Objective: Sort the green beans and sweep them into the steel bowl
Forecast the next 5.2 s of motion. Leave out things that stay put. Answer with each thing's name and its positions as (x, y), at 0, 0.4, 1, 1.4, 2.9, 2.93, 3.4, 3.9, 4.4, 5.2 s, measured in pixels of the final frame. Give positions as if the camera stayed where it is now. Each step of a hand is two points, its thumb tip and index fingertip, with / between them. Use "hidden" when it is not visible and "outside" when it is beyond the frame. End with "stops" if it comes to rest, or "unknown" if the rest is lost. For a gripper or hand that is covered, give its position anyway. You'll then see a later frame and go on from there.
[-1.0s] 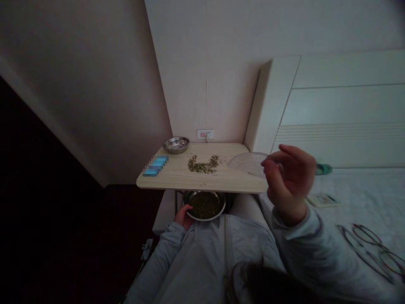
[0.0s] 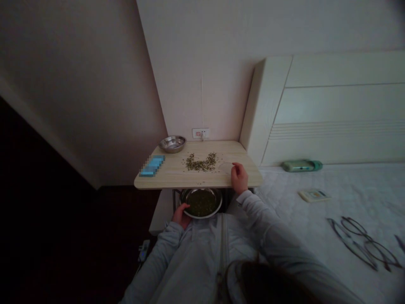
clear plastic protractor: (226, 168) (227, 168) (215, 175) (215, 176) (214, 178) stops
right hand: (235, 169)/(232, 164) (235, 168)/(233, 163) (220, 173)/(217, 169) (221, 173)/(218, 170) (221, 176)/(217, 173) stops

